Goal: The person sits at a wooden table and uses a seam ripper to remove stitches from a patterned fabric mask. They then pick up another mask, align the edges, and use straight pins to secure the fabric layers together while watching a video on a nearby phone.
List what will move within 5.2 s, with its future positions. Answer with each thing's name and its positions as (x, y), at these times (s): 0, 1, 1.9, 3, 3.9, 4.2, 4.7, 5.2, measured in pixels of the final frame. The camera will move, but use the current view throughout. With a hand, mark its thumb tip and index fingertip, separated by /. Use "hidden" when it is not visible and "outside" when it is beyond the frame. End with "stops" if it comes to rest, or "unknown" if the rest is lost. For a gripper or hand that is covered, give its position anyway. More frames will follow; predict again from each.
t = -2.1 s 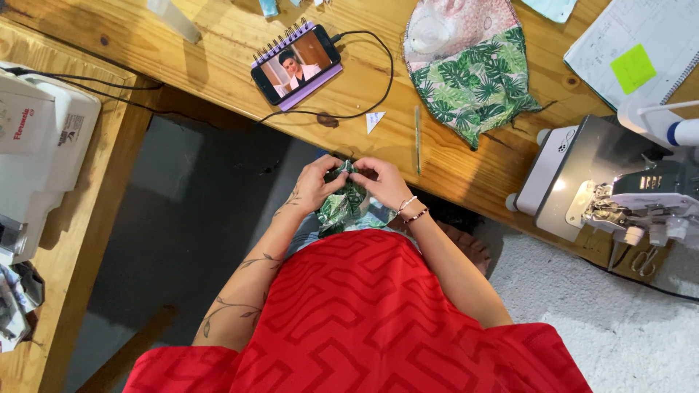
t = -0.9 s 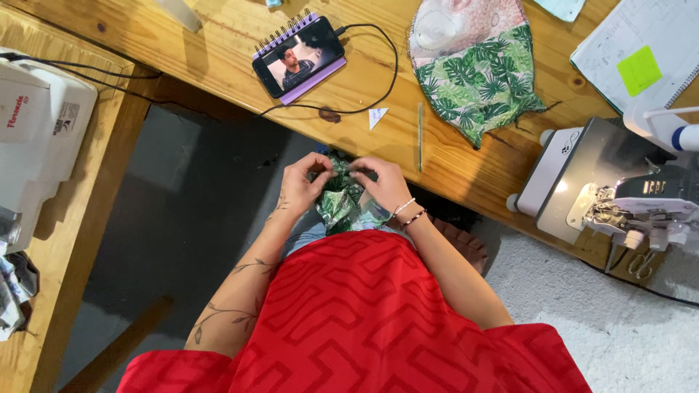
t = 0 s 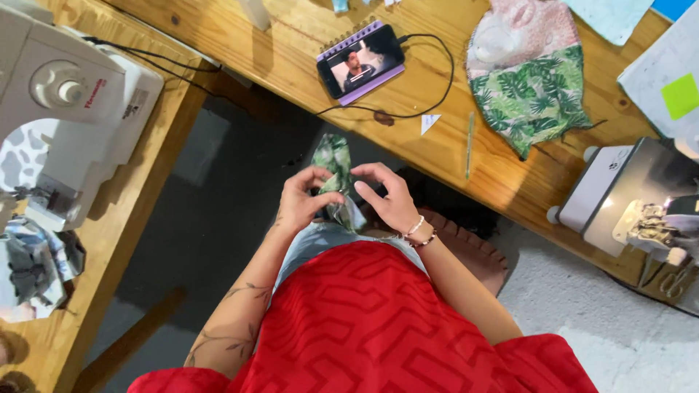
small green leaf-print fabric piece: (334, 177) (380, 203) (400, 191) (426, 171) (425, 174) stops
small white paper triangle: (428, 121) (428, 121) (428, 121) (428, 121) (433, 147) stops
left hand: (346, 200)/(334, 181) (382, 196)/(381, 196) (411, 163)/(404, 163) (422, 150)/(425, 145) (426, 155)/(422, 147) (425, 155)/(420, 147) (424, 152)/(423, 147) (422, 148)/(421, 144)
right hand: (356, 184)/(354, 171) (392, 198)/(392, 194) (415, 176)/(414, 177) (442, 137)/(446, 132) (436, 155)/(439, 151) (441, 148)/(440, 147) (433, 153)/(437, 152) (433, 152)/(436, 149)

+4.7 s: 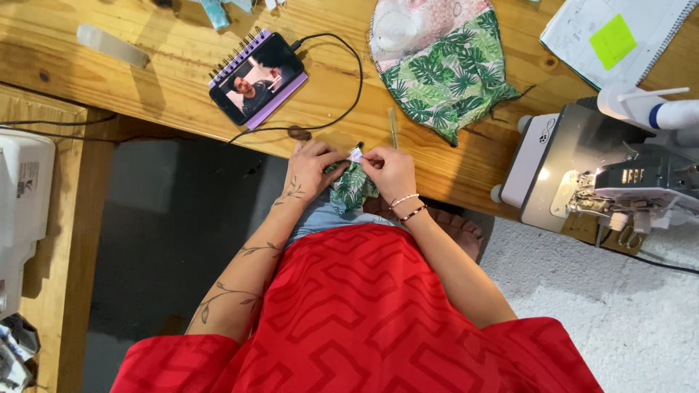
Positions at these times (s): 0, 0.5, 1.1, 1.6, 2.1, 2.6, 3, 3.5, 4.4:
thin pen-like seam ripper: (393, 130) (393, 130) (393, 130) (392, 124) (407, 131) (377, 172) (372, 182) (376, 179) (369, 183)
left hand: (347, 164)/(344, 160) (347, 157)/(345, 154) (352, 153)/(359, 153) (350, 152)/(357, 163) stops
right hand: (360, 161)/(364, 158) (359, 159)/(361, 156) (362, 161)/(363, 158) (384, 143)/(387, 136) (392, 148)/(399, 139) (369, 175)/(371, 171) (360, 182)/(362, 176) (362, 180)/(364, 174) (354, 182)/(355, 177)

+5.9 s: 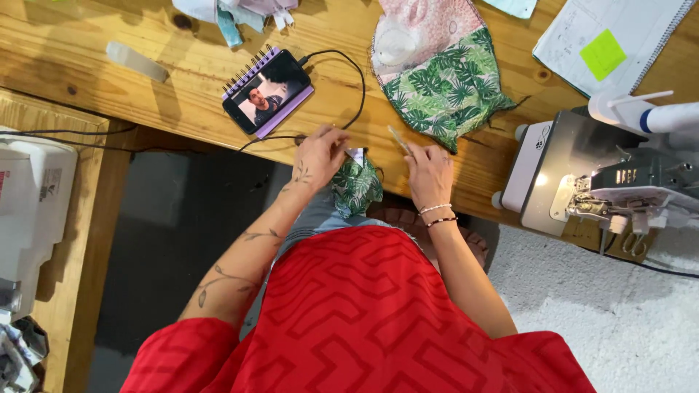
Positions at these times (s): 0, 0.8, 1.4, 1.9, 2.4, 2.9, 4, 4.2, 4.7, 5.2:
small green leaf-print fabric piece: (356, 187) (356, 187) (339, 178) (319, 200) (287, 242) (277, 238) (350, 199) stops
thin pen-like seam ripper: (401, 143) (410, 156) stops
left hand: (346, 146)/(349, 137) (341, 222)/(347, 203) (345, 173)/(338, 166) (328, 187)/(326, 155) (284, 252)/(294, 254) (295, 236)/(296, 231) (348, 168)/(347, 162) (354, 153)/(354, 151) (352, 152)/(353, 143) (355, 168)/(357, 156)
right hand: (405, 155)/(409, 141) (366, 174)/(370, 170) (393, 188)/(396, 186) (335, 232)/(346, 205) (311, 261)/(310, 245) (314, 241)/(314, 241) (361, 174)/(362, 170) (355, 168)/(358, 163) (356, 159)/(357, 155) (354, 148)/(351, 134)

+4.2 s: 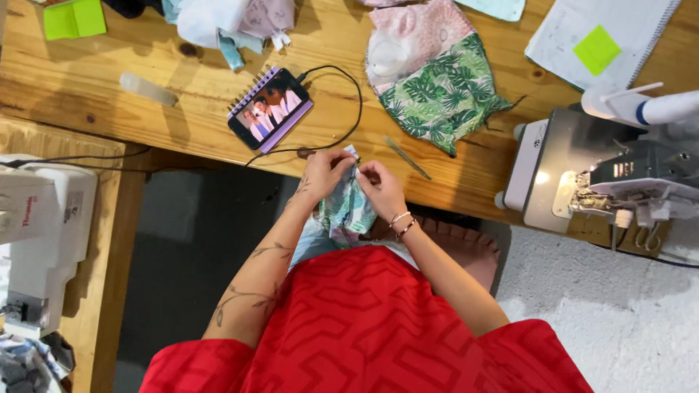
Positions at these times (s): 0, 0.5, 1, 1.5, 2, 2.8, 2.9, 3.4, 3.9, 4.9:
small white paper triangle: (349, 151) (353, 150) (357, 149) (361, 148) (344, 170) stops
left hand: (353, 162)/(353, 160) (351, 161)/(352, 152) (355, 177)/(356, 165) (351, 177)/(342, 155) (337, 185)/(329, 160) (334, 181)/(337, 179) (336, 179)/(334, 179) (336, 176)/(335, 175) (340, 170)/(347, 173) (333, 168)/(340, 177)
right hand: (356, 177)/(358, 172) (356, 167)/(357, 164) (354, 157)/(350, 144) (362, 152)/(370, 140) (346, 170)/(344, 161) (353, 192)/(345, 183) (352, 191)/(343, 182) (358, 186)/(342, 173) (354, 185)/(343, 179) (359, 191)/(351, 183)

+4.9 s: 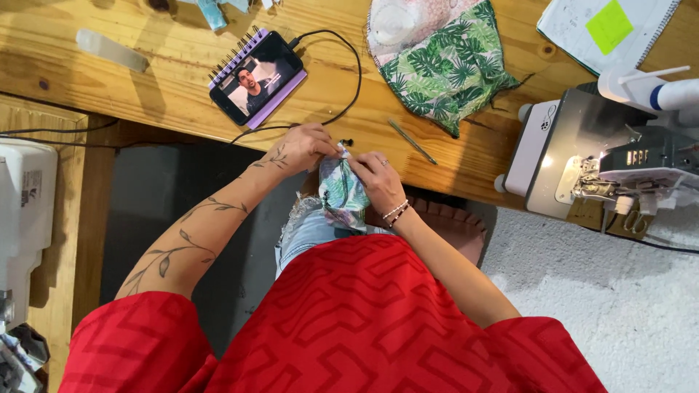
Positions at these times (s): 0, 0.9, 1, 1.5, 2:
right hand: (358, 170)/(350, 162) (352, 166)/(356, 154) (353, 165)/(352, 155) (353, 165)/(349, 155) (369, 157)/(368, 149)

